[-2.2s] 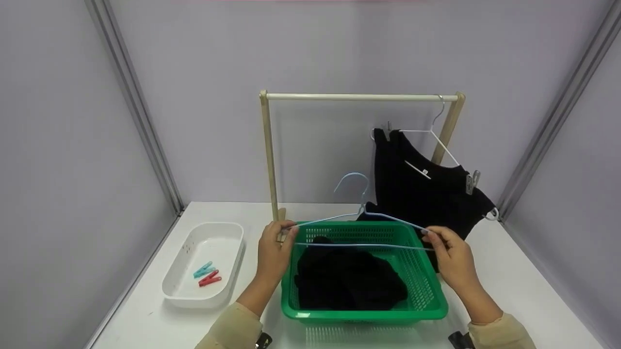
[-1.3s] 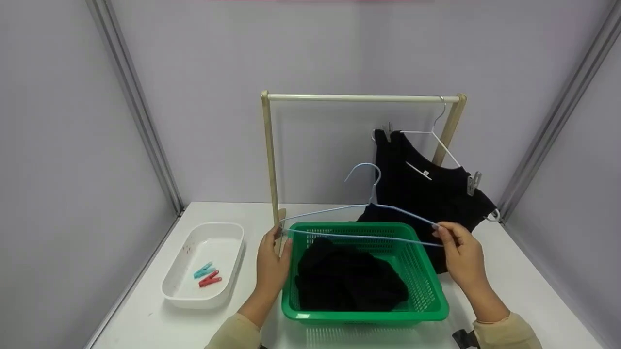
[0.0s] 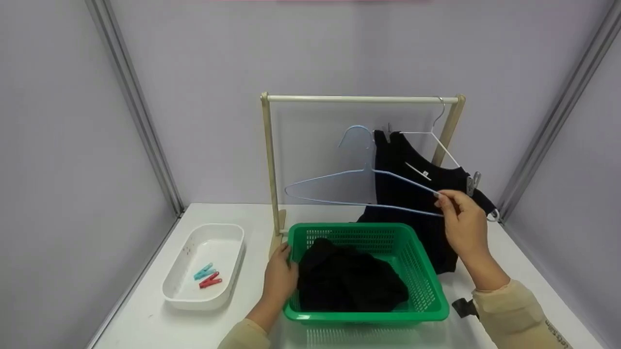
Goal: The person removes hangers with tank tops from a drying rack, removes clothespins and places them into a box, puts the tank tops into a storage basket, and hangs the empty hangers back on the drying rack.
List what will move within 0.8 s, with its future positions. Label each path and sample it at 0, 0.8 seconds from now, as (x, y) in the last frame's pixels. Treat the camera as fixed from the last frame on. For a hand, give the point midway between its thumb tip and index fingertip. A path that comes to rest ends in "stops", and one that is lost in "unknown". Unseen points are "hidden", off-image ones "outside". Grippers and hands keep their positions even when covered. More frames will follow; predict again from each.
light blue wire hanger: (367, 186) (338, 132)
right hand: (438, 194) (401, 140)

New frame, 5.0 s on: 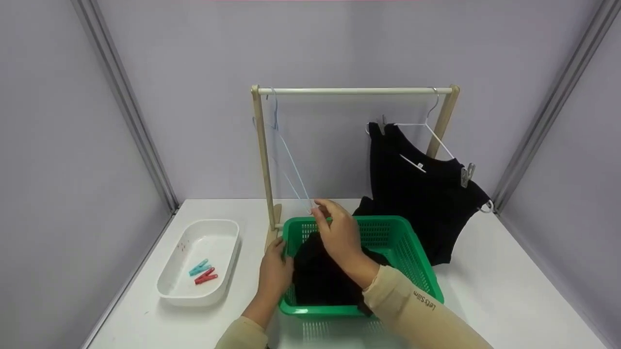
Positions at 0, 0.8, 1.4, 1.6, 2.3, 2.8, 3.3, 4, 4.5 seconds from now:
black tank top clipped to a white hanger: (418, 192) (418, 192) (418, 192) (418, 192) (418, 192) (416, 189) (416, 190) (413, 186) (407, 185)
right hand: (312, 204) (341, 205) (399, 183) (434, 168) (473, 174) (472, 184) (471, 183) (475, 178) (474, 172)

